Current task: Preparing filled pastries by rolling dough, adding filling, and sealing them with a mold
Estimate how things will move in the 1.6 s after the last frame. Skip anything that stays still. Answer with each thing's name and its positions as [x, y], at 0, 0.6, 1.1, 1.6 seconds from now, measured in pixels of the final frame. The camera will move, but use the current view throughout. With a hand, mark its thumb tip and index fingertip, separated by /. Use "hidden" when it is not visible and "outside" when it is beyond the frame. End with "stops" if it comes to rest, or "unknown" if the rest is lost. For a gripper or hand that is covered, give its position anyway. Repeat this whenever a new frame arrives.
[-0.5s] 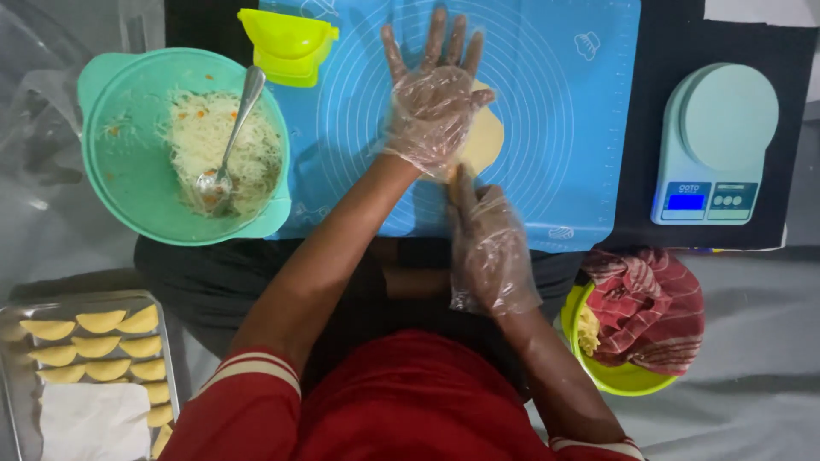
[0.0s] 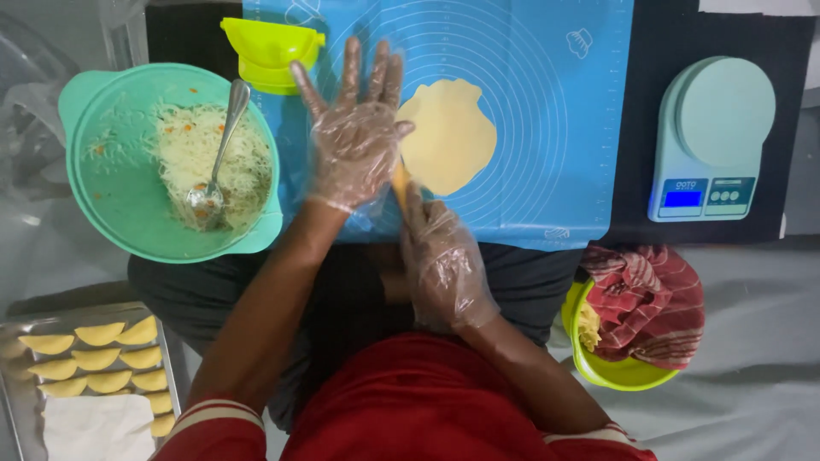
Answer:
wooden rolling pin: [405, 196] [489, 184] [492, 190] [500, 191]
left hand: [422, 126]/[396, 49] [499, 264]/[499, 257] [521, 262]/[515, 244] [530, 251]/[534, 243]
right hand: [411, 232]/[411, 187] [478, 201]/[492, 159] [467, 123]/[475, 101] [424, 107]/[491, 31]

